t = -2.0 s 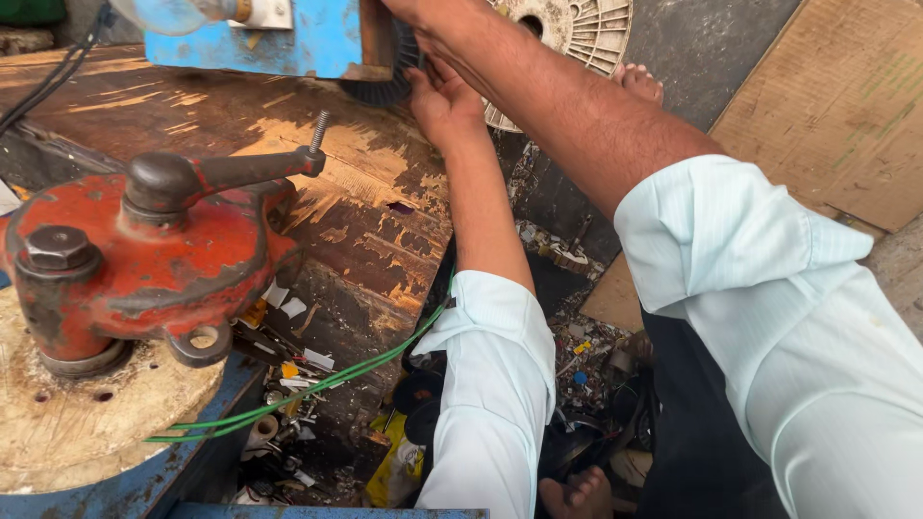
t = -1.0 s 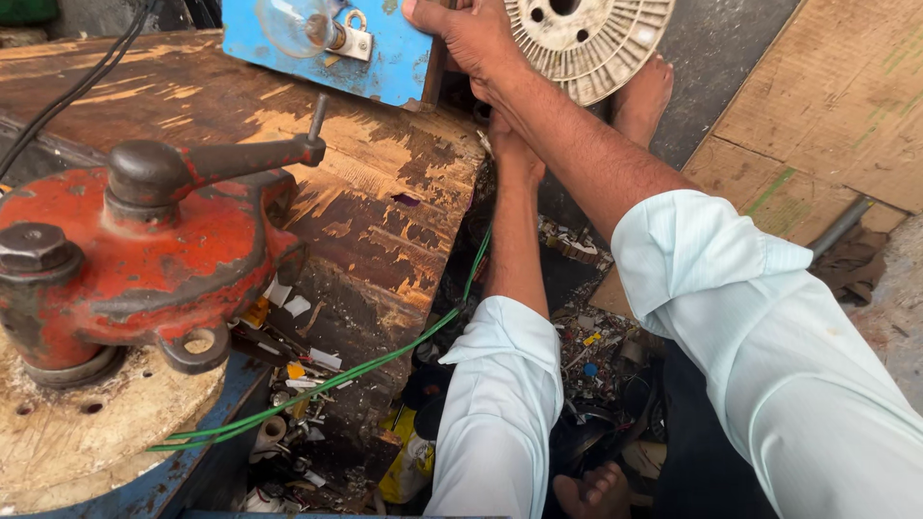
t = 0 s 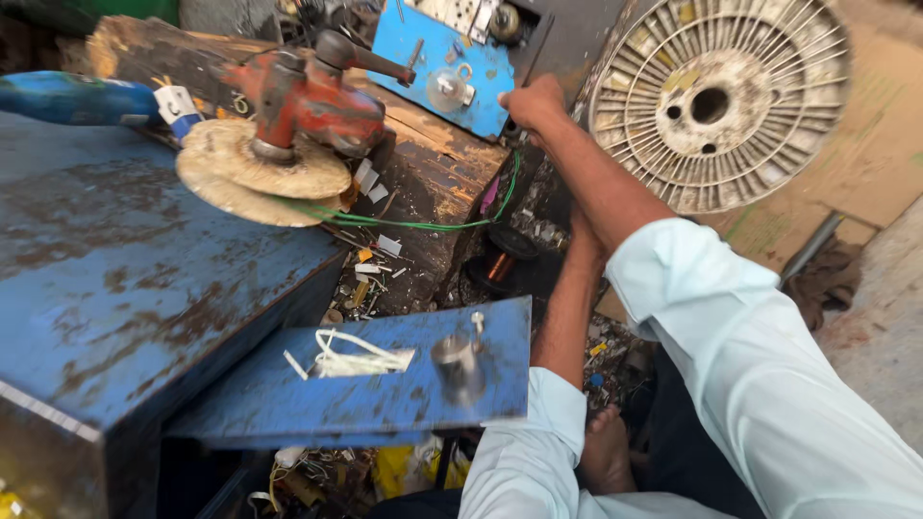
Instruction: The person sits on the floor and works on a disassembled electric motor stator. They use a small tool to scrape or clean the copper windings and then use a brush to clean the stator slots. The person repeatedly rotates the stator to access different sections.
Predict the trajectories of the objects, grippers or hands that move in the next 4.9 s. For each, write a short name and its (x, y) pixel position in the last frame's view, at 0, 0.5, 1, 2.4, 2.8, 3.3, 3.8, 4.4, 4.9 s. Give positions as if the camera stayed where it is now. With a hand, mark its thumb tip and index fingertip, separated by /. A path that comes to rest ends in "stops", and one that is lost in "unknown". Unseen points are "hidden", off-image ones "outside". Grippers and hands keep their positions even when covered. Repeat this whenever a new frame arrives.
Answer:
large white ribbed plastic spool: (711, 105) outside (452, 405) (540, 388) (452, 488) (481, 482) (456, 487) (477, 452) (494, 451)
small motor stator with white bracket: (542, 231) (542, 231) (542, 231) (542, 231) (542, 231) (542, 231) (570, 214) (578, 143) (590, 177)
blue tester box with light bulb: (450, 61) (527, 28) (527, 28) hidden hidden hidden hidden hidden hidden
left hand: (635, 186)/(626, 179) (678, 316)/(697, 252) (364, 401)/(353, 367) (449, 420)/(455, 415) (403, 460)/(382, 437) (403, 447)/(370, 430) (394, 435)/(370, 413) (409, 411)/(382, 393) (419, 443)/(399, 426)
right hand: (497, 93)/(524, 98) outside (543, 357)/(545, 345) (615, 347)/(632, 353) (640, 295)/(642, 275) (621, 339)/(635, 312) (568, 230)/(582, 202) (579, 152)/(599, 114) (597, 152)/(609, 128)

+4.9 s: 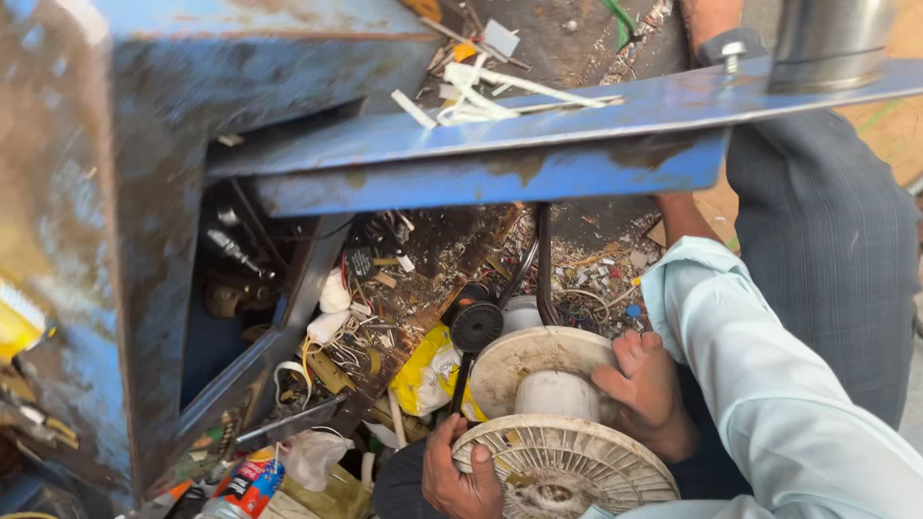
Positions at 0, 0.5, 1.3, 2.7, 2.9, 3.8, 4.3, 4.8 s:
large white ribbed plastic spool: (551, 440) (543, 452) (550, 368) stops
small motor stator with white bracket: (635, 167) (646, 197) (533, 423) (531, 504) (536, 492) (521, 439) (525, 440) (520, 487)
left hand: (475, 431)/(450, 414) (479, 439)/(456, 417) (510, 446)/(482, 416) outside outside (527, 464)/(484, 436) (524, 495)/(467, 499) (520, 513)/(505, 509)
right hand: (638, 148)/(651, 125) (652, 205)/(666, 204) (548, 497)/(524, 460) outside (552, 511)/(553, 500) (535, 485)/(524, 473) (542, 446)/(533, 428) outside

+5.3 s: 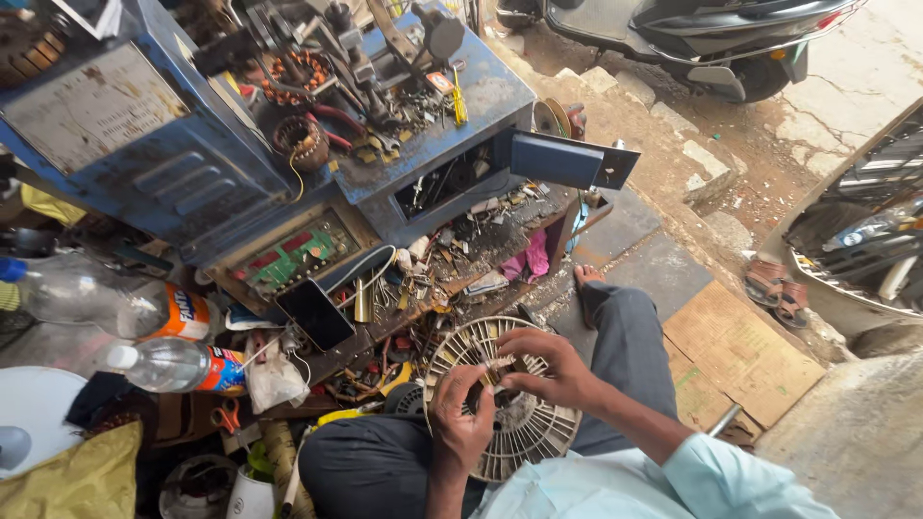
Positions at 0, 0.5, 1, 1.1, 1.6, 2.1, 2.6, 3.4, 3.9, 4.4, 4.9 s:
small motor stator with white bracket: (495, 382) (501, 375) (492, 372) (491, 371) (497, 384) (493, 367) (499, 384) (501, 375) (493, 376) (494, 380) (496, 362)
left hand: (487, 387)/(482, 369) (489, 380)/(485, 374) (493, 386)/(454, 345) (491, 381)/(448, 340) (484, 407)/(447, 328) (491, 387)/(456, 337) (500, 401)/(465, 350) (507, 389)/(469, 344) (498, 391)/(455, 352) (495, 398)/(451, 359) (480, 383)/(458, 348)
right hand: (508, 384)/(505, 356) (516, 375)/(510, 360) (536, 364)/(520, 314) (540, 364)/(530, 322) (544, 251)/(488, 268) (523, 214)/(505, 221) (563, 211)/(559, 229) (612, 265)/(620, 270) (507, 332)/(484, 321) (493, 347)/(477, 339) (497, 325)/(496, 320)

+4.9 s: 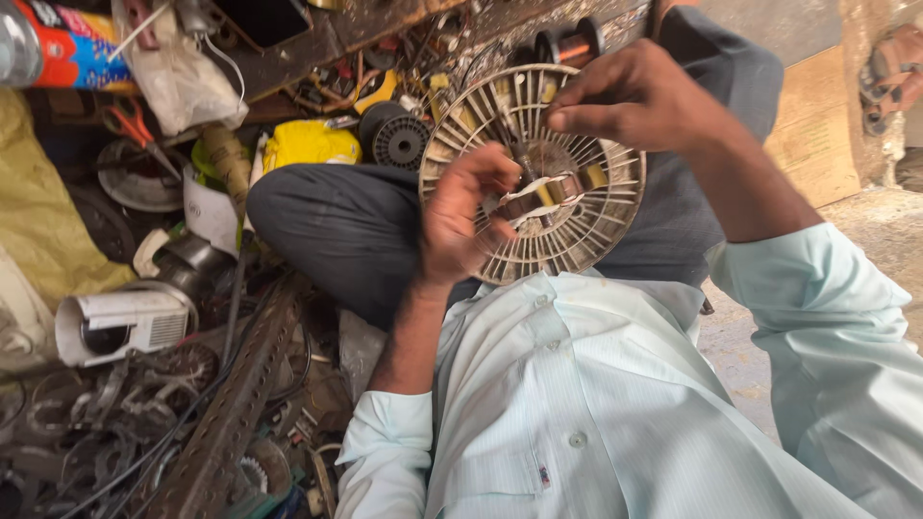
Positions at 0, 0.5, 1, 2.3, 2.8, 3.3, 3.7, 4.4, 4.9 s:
small motor stator with white bracket: (545, 195) (535, 197) (548, 202) (538, 192) (549, 205) (548, 212) (539, 200) (549, 185) (554, 218)
left hand: (512, 220)/(492, 154) (538, 132)/(529, 135) (571, 249)/(569, 236) (529, 210)/(520, 172) (531, 223)/(519, 212) (527, 227)/(532, 210) (515, 202)/(516, 189) (524, 197)/(524, 186) (536, 223)/(534, 213)
right hand: (560, 125)/(559, 113) (601, 172)/(601, 161) (602, 184)/(599, 171) (574, 202)/(572, 179) (570, 218)/(587, 201) (573, 223)/(567, 203) (558, 206)/(560, 184) (568, 189)/(571, 162) (578, 192)/(566, 161)

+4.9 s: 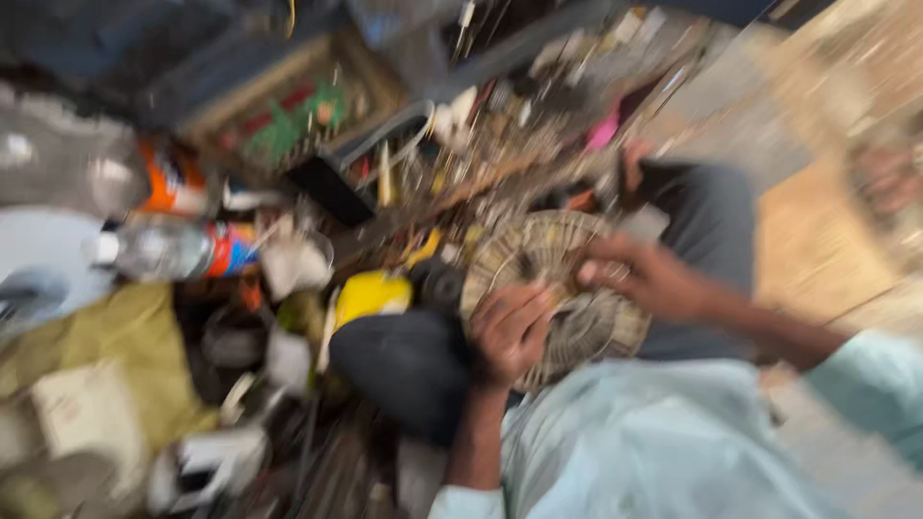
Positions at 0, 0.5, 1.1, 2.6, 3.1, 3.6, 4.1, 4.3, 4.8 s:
left hand: (547, 306)/(543, 297) (499, 288)/(484, 262) (512, 256)/(509, 258) (549, 314)/(538, 315) (493, 255)/(481, 244) (490, 233)/(482, 226) (583, 204)/(580, 202) (554, 196)/(554, 193) (546, 205)/(544, 200)
right hand: (579, 279)/(566, 257) (547, 263)/(531, 267) (624, 385)/(615, 377) (537, 240)/(531, 234) (650, 268)/(653, 271) (673, 198)/(686, 190) (612, 140)/(614, 128) (617, 145)/(618, 130) (722, 93)/(705, 104)

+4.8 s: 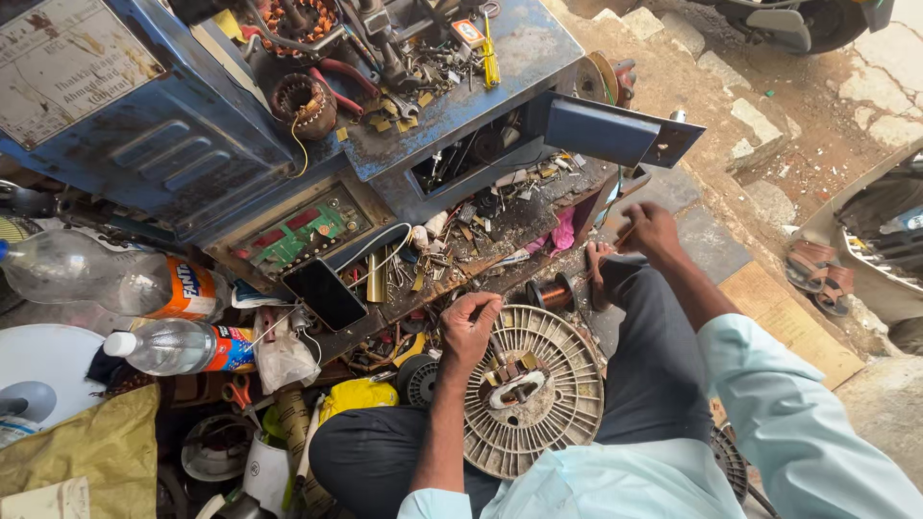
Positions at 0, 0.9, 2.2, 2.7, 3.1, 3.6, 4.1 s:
left hand: (499, 303)/(498, 299) (501, 298)/(499, 292) (477, 307)/(473, 297) (476, 396)/(465, 384) (501, 398)/(490, 389) (502, 397)/(492, 391) (502, 407)/(494, 399)
right hand: (631, 206)/(622, 216) (606, 164)/(615, 163) (577, 256)/(580, 271) (533, 326)/(516, 315) (536, 357)/(503, 350) (522, 364)/(504, 355) (527, 372)/(507, 359)

